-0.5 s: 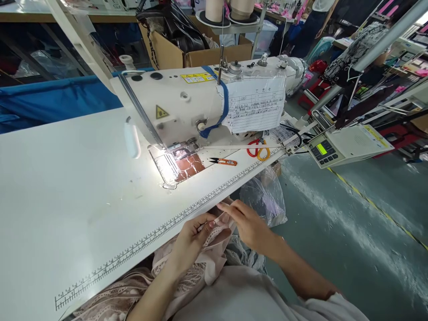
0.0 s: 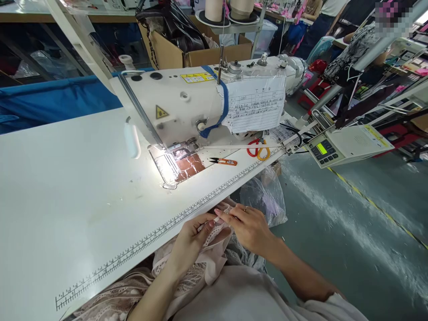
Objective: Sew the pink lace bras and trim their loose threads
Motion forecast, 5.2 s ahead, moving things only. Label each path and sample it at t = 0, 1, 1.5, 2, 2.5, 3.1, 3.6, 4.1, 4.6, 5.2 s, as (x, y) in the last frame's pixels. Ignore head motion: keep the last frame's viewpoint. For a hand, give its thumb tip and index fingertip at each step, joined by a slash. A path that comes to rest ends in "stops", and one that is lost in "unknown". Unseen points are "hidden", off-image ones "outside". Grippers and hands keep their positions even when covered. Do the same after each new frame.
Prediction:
pink lace bra: (204, 254) (207, 253) (205, 251) (205, 252) (206, 252) (207, 246) (208, 248) (208, 248) (208, 247) (216, 243)
left hand: (217, 219)/(224, 219) (228, 224)/(225, 241) (229, 225)/(222, 242) (216, 223)/(222, 228) (221, 229)/(220, 240) (207, 223)/(213, 229) (219, 219)/(224, 222) (220, 219)/(226, 219) (223, 218)/(227, 218) (223, 223)/(218, 241)
right hand: (230, 216)/(217, 210) (234, 197)/(247, 217) (245, 183)/(253, 205) (218, 221)/(220, 225) (222, 219)/(228, 231) (227, 210)/(231, 220) (233, 213)/(217, 206) (230, 214)/(216, 207) (230, 215)/(215, 207) (256, 182)/(260, 201)

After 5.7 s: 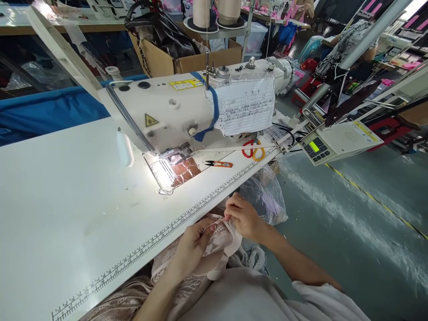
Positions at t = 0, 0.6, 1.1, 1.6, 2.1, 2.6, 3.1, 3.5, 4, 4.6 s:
left hand: (217, 223)/(221, 233) (215, 229)/(224, 233) (230, 225)/(229, 230) (226, 225)/(226, 226) (226, 225)/(227, 223) (229, 226)/(231, 225) (232, 230)/(235, 237) (225, 230)/(224, 231) (225, 228)/(223, 233) (222, 220)/(225, 218)
right hand: (226, 211)/(228, 224) (231, 211)/(231, 220) (230, 214)/(226, 214) (231, 222)/(221, 216) (229, 222)/(220, 216) (229, 223)/(216, 216) (256, 195)/(254, 216) (223, 220)/(228, 226) (236, 206)/(240, 218) (233, 214)/(220, 211)

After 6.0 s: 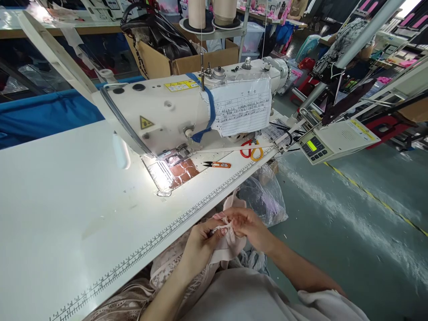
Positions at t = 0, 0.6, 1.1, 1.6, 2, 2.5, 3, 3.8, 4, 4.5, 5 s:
pink lace bra: (211, 248) (211, 247) (209, 248) (212, 246) (210, 247) (209, 251) (209, 251) (211, 245) (215, 240) stops
left hand: (227, 226)/(233, 230) (216, 227)/(221, 235) (222, 227)/(225, 231) (218, 231)/(217, 243) (218, 230)/(217, 239) (218, 228)/(223, 224) (221, 228)/(225, 225) (216, 231)/(220, 234) (214, 239)/(218, 253) (213, 243)/(216, 259) (211, 241)/(216, 256)
right hand: (233, 217)/(223, 222) (253, 187)/(257, 199) (231, 211)/(234, 223) (233, 201)/(232, 206) (231, 206)/(240, 218) (230, 221)/(213, 215) (220, 223)/(220, 225) (227, 227)/(232, 233) (237, 232)/(234, 233) (228, 232)/(220, 229) (229, 230)/(219, 229)

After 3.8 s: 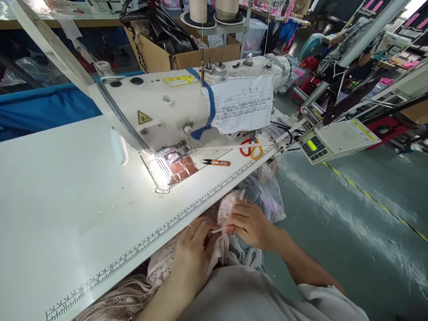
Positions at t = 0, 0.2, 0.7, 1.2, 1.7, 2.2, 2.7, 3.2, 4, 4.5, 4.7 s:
wooden-handled seam pick: hidden hidden hidden hidden hidden (230, 206) (271, 199) (367, 186) hidden hidden hidden
left hand: (213, 229)/(217, 232) (211, 236)/(215, 250) (210, 240)/(213, 256) (208, 238)/(213, 253) (211, 238)/(214, 256) (209, 237)/(213, 251) (210, 233)/(205, 228) (210, 232)/(212, 228) (213, 231)/(219, 235) (211, 240)/(217, 242) (211, 240)/(218, 242)
right hand: (225, 225)/(229, 230) (234, 229)/(232, 231) (226, 230)/(218, 226) (226, 228)/(217, 227) (215, 233)/(217, 233) (221, 214)/(228, 219) (278, 177)/(279, 185) (417, 186)/(408, 187) (228, 223)/(225, 219) (228, 225)/(217, 224) (228, 224)/(217, 223)

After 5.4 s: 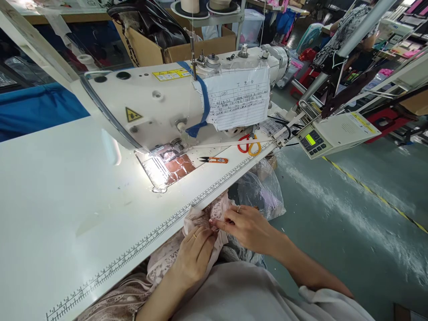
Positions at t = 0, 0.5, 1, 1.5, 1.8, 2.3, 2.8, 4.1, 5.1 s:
pink lace bra: (206, 236) (206, 236) (206, 236) (208, 232) (209, 236) (207, 237) (173, 229) (175, 237) (175, 235)
wooden-handled seam pick: hidden hidden hidden hidden (265, 201) (236, 220) hidden hidden hidden
left hand: (211, 239)/(218, 239) (211, 239)/(218, 238) (212, 234)/(218, 235) (225, 233)/(227, 235) (217, 236)/(214, 248) (218, 236)/(220, 239) (181, 243)/(190, 241) (188, 235)/(187, 248) (190, 233)/(189, 244)
right hand: (226, 223)/(213, 220) (228, 223)/(212, 221) (222, 226)/(205, 222) (230, 218)/(241, 231) (265, 175)/(272, 193) (221, 220)/(222, 225) (229, 237)/(234, 232) (207, 238)/(195, 233) (208, 236)/(197, 232)

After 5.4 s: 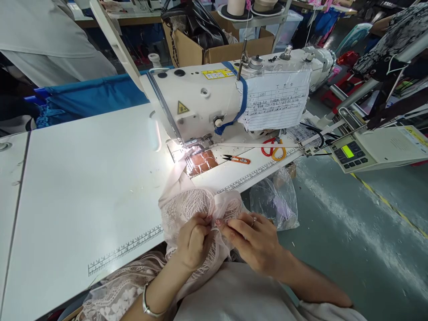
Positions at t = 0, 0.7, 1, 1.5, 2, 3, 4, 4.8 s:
pink lace bra: (199, 223) (199, 222) (199, 222) (196, 223) (202, 228) (202, 238) stops
left hand: (212, 223)/(212, 234) (213, 224)/(211, 236) (215, 225)/(214, 236) (215, 221)/(218, 226) (210, 215)/(215, 214) (231, 234)/(233, 232) (224, 228)/(232, 221) (224, 227)/(232, 221)
right hand: (229, 230)/(219, 224) (229, 227)/(218, 226) (221, 229)/(221, 224) (230, 213)/(230, 226) (254, 206)/(252, 215) (245, 221)/(228, 212) (243, 218)/(221, 211) (240, 219)/(222, 210)

